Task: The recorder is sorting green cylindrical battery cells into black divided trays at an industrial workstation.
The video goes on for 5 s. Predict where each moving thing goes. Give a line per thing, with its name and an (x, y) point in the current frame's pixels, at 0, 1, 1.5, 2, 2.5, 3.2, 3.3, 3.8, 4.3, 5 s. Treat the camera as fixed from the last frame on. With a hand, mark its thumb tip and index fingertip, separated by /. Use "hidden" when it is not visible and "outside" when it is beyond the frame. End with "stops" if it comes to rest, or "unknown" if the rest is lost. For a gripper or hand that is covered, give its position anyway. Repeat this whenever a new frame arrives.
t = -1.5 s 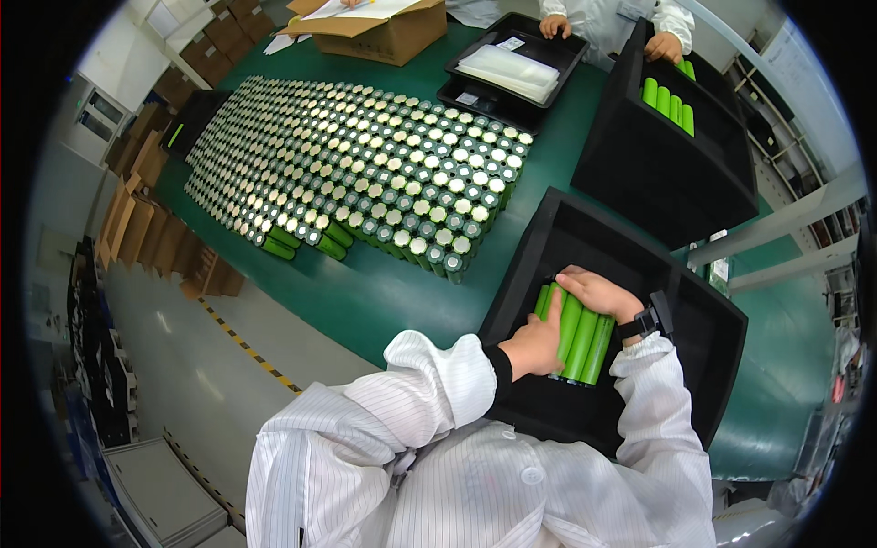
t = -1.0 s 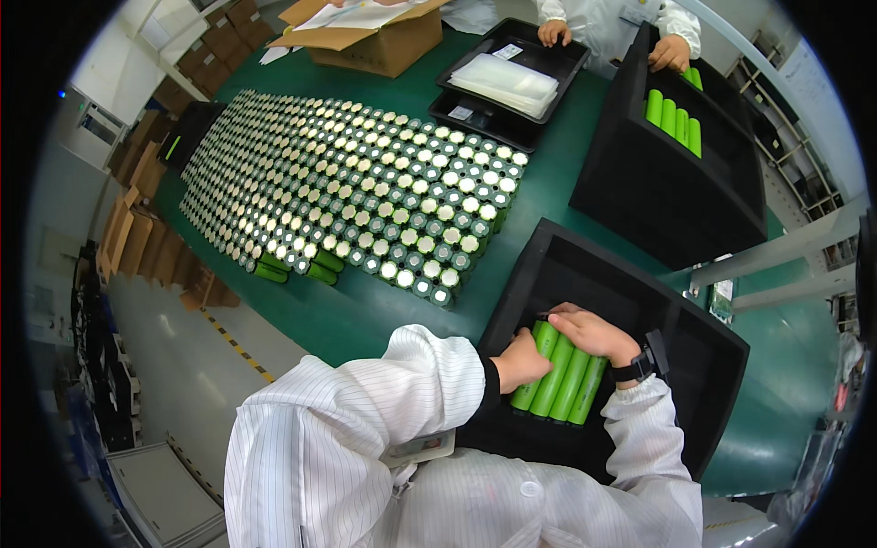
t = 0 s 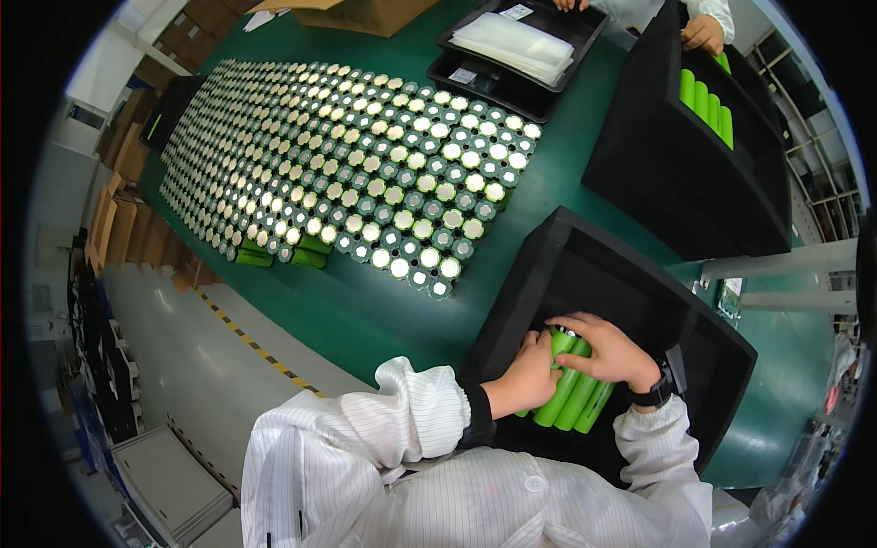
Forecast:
green battery cell pack with black holders: (567, 379) (569, 373) (564, 369) (562, 364) (562, 358) (571, 364) (573, 362) (567, 360) (576, 365) (564, 355)
left hand: (556, 372)/(547, 330) (500, 429)/(523, 378) (505, 391)/(522, 375) (512, 382)/(566, 361) (537, 378)/(582, 383) (517, 391)/(583, 383) (513, 401)/(587, 380) (596, 338)/(619, 314) unknown
right hand: (560, 361)/(554, 320) (563, 344)/(557, 311) (557, 316)/(553, 302) (556, 308)/(556, 289) (561, 299)/(553, 291) (612, 311)/(622, 302) (628, 330)/(632, 328) (604, 365)/(642, 347) (601, 375)/(629, 362) (591, 363)/(623, 347)

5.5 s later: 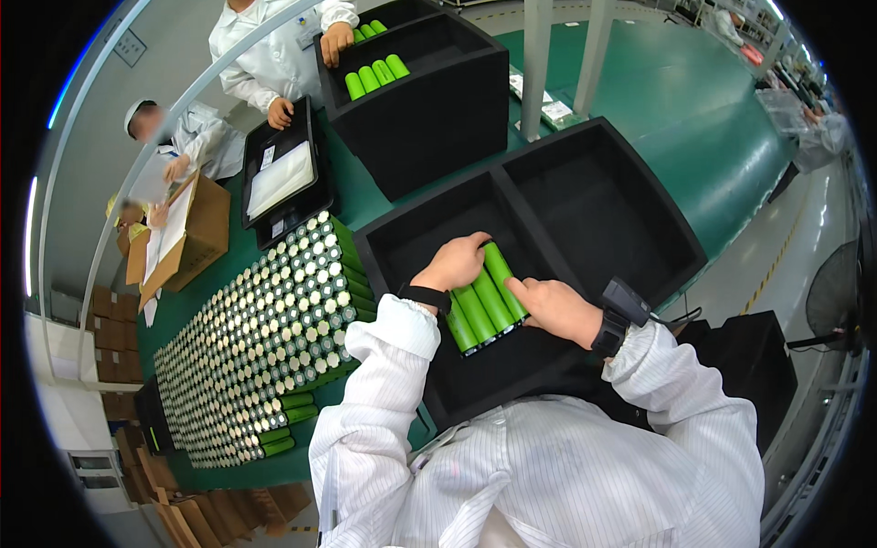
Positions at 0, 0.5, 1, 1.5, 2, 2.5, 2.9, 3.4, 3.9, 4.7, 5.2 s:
left hand: (480, 249)/(487, 238) (479, 255)/(480, 237) (484, 241)/(474, 239) (485, 245)/(468, 234) (501, 322)/(499, 242) (495, 314)/(500, 259) (495, 298)/(493, 247) (496, 281)/(482, 242) (447, 234)/(441, 222) (450, 294)/(445, 265) (449, 290)/(454, 262)
right hand: (526, 317)/(519, 289) (525, 312)/(499, 290) (503, 291)/(487, 273) (505, 297)/(482, 273) (514, 312)/(516, 301) (514, 310)/(516, 301) (522, 317)/(520, 305) (535, 322)/(536, 324) (541, 340)/(538, 308) (535, 354)/(497, 315) (528, 336)/(490, 310)

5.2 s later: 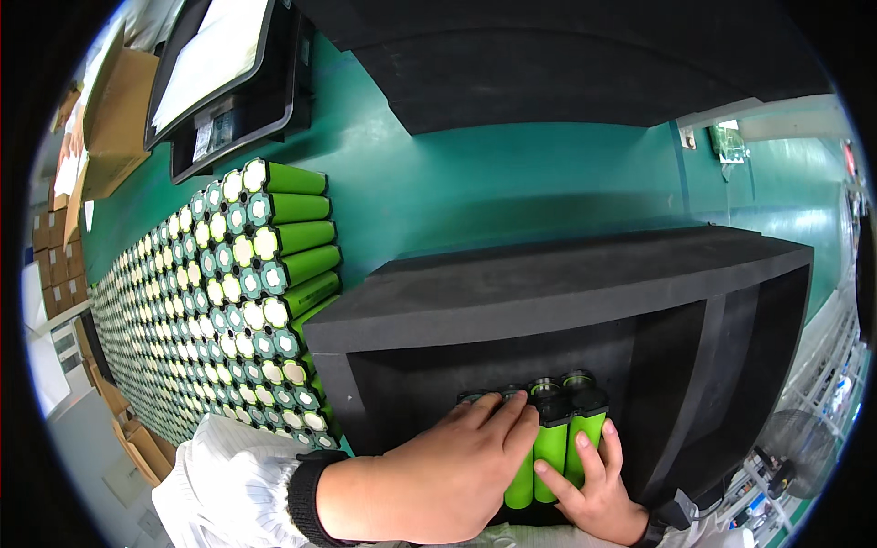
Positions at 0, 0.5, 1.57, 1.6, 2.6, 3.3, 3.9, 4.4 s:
green battery cell pack with black holders: (540, 445) (532, 453) (537, 461) (537, 466) (512, 376) (528, 401) (541, 375) (549, 380)
left hand: (501, 478)/(521, 411) (555, 447)/(574, 377) (512, 487)/(486, 437) (505, 497)/(493, 471) (515, 419)/(500, 381) (556, 447)/(529, 404) (493, 402)/(534, 374) (491, 408)/(535, 379)
right hand: (562, 488)/(536, 466) (555, 491)/(552, 460) (567, 471)/(624, 396) (572, 466)/(627, 393) (475, 361)/(479, 317) (492, 374)/(486, 320) (518, 350)/(509, 299) (524, 364)/(520, 301)

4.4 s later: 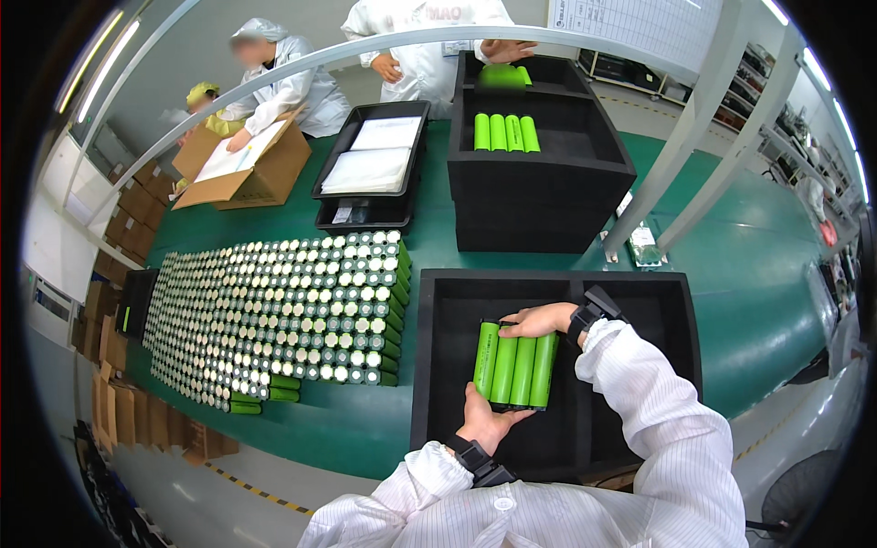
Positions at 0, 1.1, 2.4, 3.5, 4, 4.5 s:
green battery cell pack with black holders: (515, 366) (518, 371) (500, 391) (512, 399) stops
left hand: (480, 380)/(508, 371) (481, 384)/(512, 374) (480, 395)/(467, 350) (489, 422)/(505, 388) (490, 421)/(497, 370) (484, 420)/(492, 369)
right hand: (499, 336)/(502, 325) (505, 347)/(500, 324) (499, 408)/(487, 378) (521, 422)/(533, 375) (528, 428)/(541, 375) (529, 424)/(539, 371)

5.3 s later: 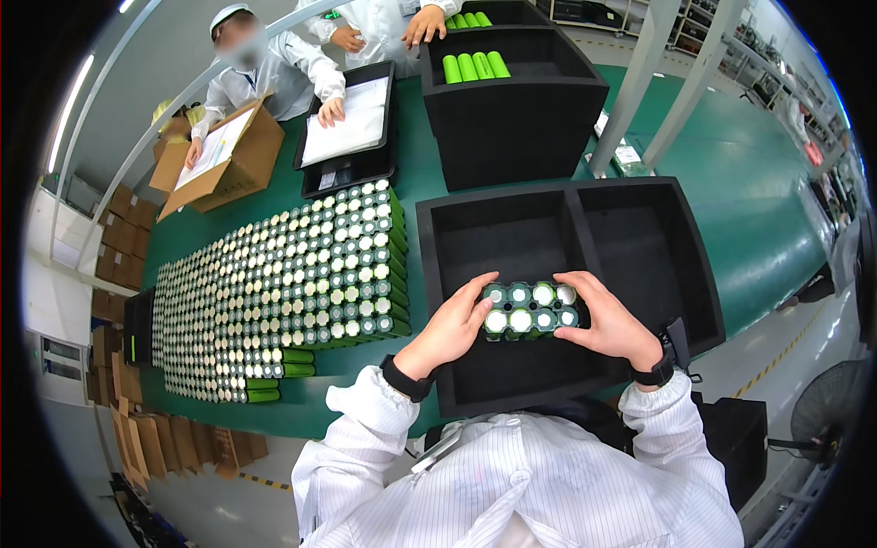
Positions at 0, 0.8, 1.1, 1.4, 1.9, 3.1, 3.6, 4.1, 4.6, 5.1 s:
left hand: (492, 302)/(495, 274) (489, 302)/(496, 279) (525, 332)/(528, 278) (524, 336)/(539, 282) (519, 336)/(535, 280) (532, 339)/(562, 306) (526, 336)/(563, 307) (541, 316)/(545, 271) (546, 336)/(543, 272) (527, 336)/(525, 271)
right hand: (562, 336)/(559, 279) (566, 336)/(563, 274) (565, 337)/(563, 279) (562, 339)/(564, 283) (553, 336)/(559, 278) (564, 333)/(578, 281) (569, 324)/(572, 284) (560, 325)/(568, 279) stops

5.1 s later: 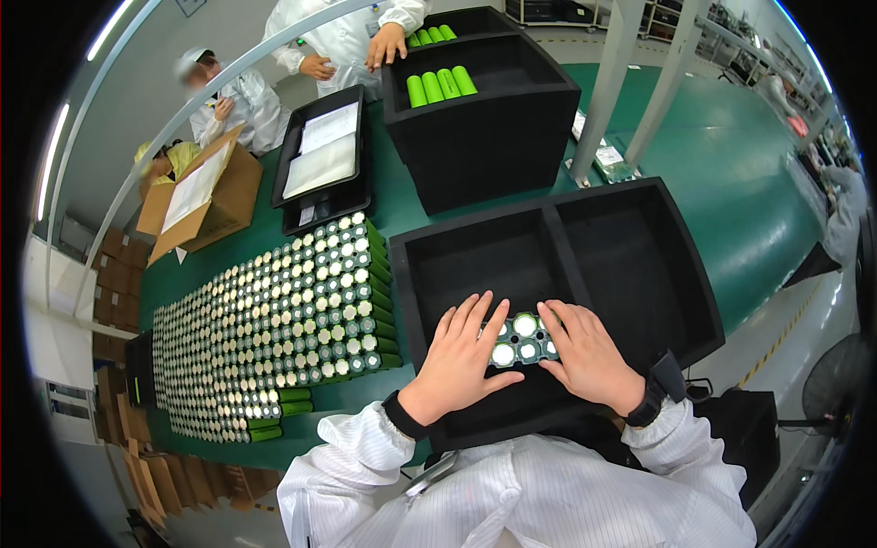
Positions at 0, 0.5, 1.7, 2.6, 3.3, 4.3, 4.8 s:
left hand: (512, 366)/(504, 301) (470, 338)/(467, 311) (477, 344)/(476, 311) (472, 343)/(461, 308) (492, 363)/(477, 340) (536, 329)/(519, 275) (543, 344)/(530, 286)
right hand: (546, 363)/(545, 306) (513, 377)/(500, 318) (513, 366)/(488, 321) (502, 366)/(490, 312) (490, 362)/(484, 310) (518, 347)/(506, 292) (529, 346)/(528, 291)

